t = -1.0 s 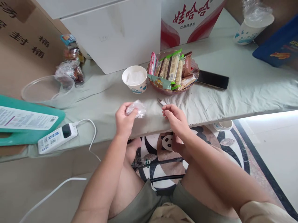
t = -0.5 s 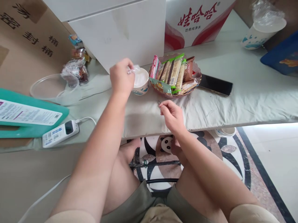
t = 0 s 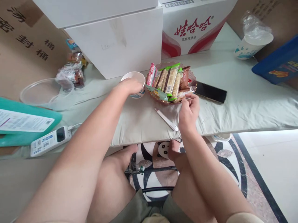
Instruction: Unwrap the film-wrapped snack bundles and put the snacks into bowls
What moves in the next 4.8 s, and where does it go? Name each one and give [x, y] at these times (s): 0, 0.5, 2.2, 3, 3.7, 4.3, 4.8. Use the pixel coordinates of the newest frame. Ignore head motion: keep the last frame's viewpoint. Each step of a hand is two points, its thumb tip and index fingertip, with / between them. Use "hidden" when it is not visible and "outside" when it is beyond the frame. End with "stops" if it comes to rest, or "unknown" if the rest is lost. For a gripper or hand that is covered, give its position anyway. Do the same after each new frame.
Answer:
pink bowl full of snack packets: [171, 85] [173, 83] [233, 53] [230, 53] [239, 40] [235, 31] [239, 27]
paper cup overflowing with film: [252, 45] [252, 45] [264, 28] [235, 21] [235, 21] [235, 21] hidden
left hand: [141, 87]/[139, 88] [161, 94]/[161, 85] [212, 67]/[215, 57] [212, 71]/[215, 58] [224, 58]/[229, 41] [219, 54]/[221, 48] [205, 52]/[206, 44]
right hand: [184, 99]/[185, 98] [179, 96]/[185, 95] [258, 39]/[259, 39] unknown

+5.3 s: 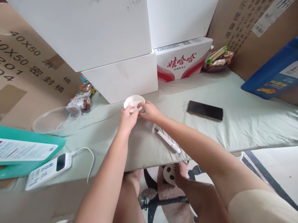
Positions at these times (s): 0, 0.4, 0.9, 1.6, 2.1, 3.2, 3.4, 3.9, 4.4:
paper cup with film inside: [135, 104] [178, 102] [226, 85] [223, 67] [217, 66] stops
clear plastic bowl: [57, 121] [57, 121] hidden hidden hidden [67, 124] [83, 121] [154, 107] [153, 105]
right hand: [139, 113]/[137, 108] [179, 111]/[180, 109] [220, 92]/[224, 90] [218, 73]/[224, 67] [210, 79]/[211, 71] [77, 129]/[72, 131] [84, 125]/[83, 127] [157, 117]/[157, 118] [100, 125]/[96, 116]

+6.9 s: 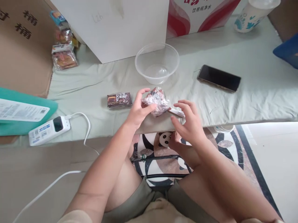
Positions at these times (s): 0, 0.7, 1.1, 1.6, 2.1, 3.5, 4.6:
white utility knife: [177, 113] [165, 108] [159, 103] [154, 102] [118, 83] hidden [131, 78]
red-brown cookie snack pack: [156, 102] [145, 102] stops
clear plastic wrapping film: [156, 100] [145, 101] stops
empty paper cup with blue print: [75, 31] [75, 31] [75, 31] [75, 31] [73, 32] [77, 37] [112, 60]
left hand: [159, 105]/[151, 91] [144, 105]/[140, 95] [133, 103]/[132, 93] [82, 56]/[81, 55] [88, 47]/[84, 45] [82, 47]/[78, 47] [115, 76]/[118, 71]
right hand: [172, 116]/[172, 105] [168, 110]/[169, 110] [162, 105]/[163, 105] [157, 104]/[159, 104] [127, 83]/[130, 85] [94, 72]/[96, 73] [169, 94]/[171, 78]

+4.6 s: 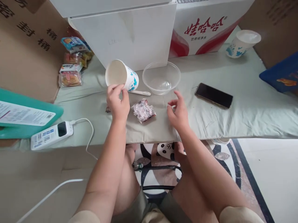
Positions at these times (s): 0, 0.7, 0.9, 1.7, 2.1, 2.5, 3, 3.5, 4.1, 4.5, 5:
white utility knife: [140, 93] [140, 93] [140, 93] [140, 93] [140, 93] [135, 86] [125, 96] [125, 103] [164, 114] [160, 111] [164, 111]
clear plastic bowl: [162, 78] [179, 91] [186, 95] [182, 91] [183, 91] [183, 91] [171, 88] [162, 82] stops
red-brown cookie snack pack: [143, 111] [143, 111] [143, 111] [143, 111] [143, 111] [143, 111] [143, 111] [143, 111] [145, 110] [152, 110] [146, 109]
clear plastic wrapping film: [143, 110] [143, 110] [143, 110] [143, 110] [143, 110] [143, 110] [143, 110] [143, 110] [145, 109] [152, 110] [146, 108]
empty paper cup with blue print: [122, 76] [137, 84] [151, 85] [132, 83] stops
left hand: [123, 90]/[126, 85] [136, 100]/[140, 98] [146, 99]/[151, 97] [138, 99]/[139, 94] [133, 96]/[134, 94] [137, 95]/[137, 89] [124, 106]/[127, 100] [126, 114]/[128, 110] [142, 114]/[135, 106] [152, 120]/[147, 106] [145, 112]/[139, 103]
right hand: [169, 107]/[171, 94] [184, 106]/[183, 103] [194, 113]/[195, 109] [189, 110]/[194, 98] [175, 116]/[177, 107] [192, 111]/[199, 99] [180, 100]/[188, 85] [174, 104]/[174, 94] [161, 112]/[157, 116] [154, 115]/[160, 117] [161, 112]/[157, 116]

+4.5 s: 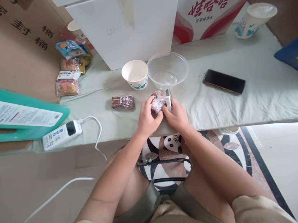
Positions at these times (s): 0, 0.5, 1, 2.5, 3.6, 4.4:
white utility knife: [169, 101] [174, 99] [160, 109] [186, 103] stops
red-brown cookie snack pack: [158, 102] [153, 102] [153, 101] [157, 112] [160, 108] [159, 108]
clear plastic wrapping film: [158, 102] [152, 100] [152, 101] [153, 110] [158, 108] [162, 109]
left hand: [160, 111]/[154, 97] [153, 103]/[145, 95] [157, 108]/[147, 97] [144, 105]/[144, 107] [143, 109]/[145, 105] [148, 120]/[149, 118]
right hand: [162, 106]/[168, 108] [170, 102]/[166, 107] [160, 111]/[159, 121] [170, 114]/[162, 106] [175, 110]/[172, 98] [173, 120]/[170, 118]

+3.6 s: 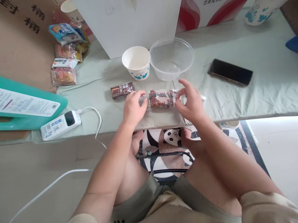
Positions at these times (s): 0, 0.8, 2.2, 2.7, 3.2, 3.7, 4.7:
red-brown cookie snack pack: [162, 99] [162, 98] [177, 102] [168, 57] [172, 63] stops
clear plastic wrapping film: [160, 99] [165, 99] [152, 115] [163, 118] [158, 126] [163, 117] [172, 109]
left hand: [144, 99]/[146, 95] [150, 110]/[151, 109] [146, 96]/[146, 100] [151, 99]/[154, 103] [155, 107]/[159, 112] [152, 107]/[153, 104] [146, 114]/[145, 111]
right hand: [178, 101]/[175, 87] [176, 110]/[173, 109] [173, 112]/[171, 96] [168, 63]/[171, 46] [171, 111]/[171, 102] [180, 105]/[177, 108] [217, 82]/[211, 93]

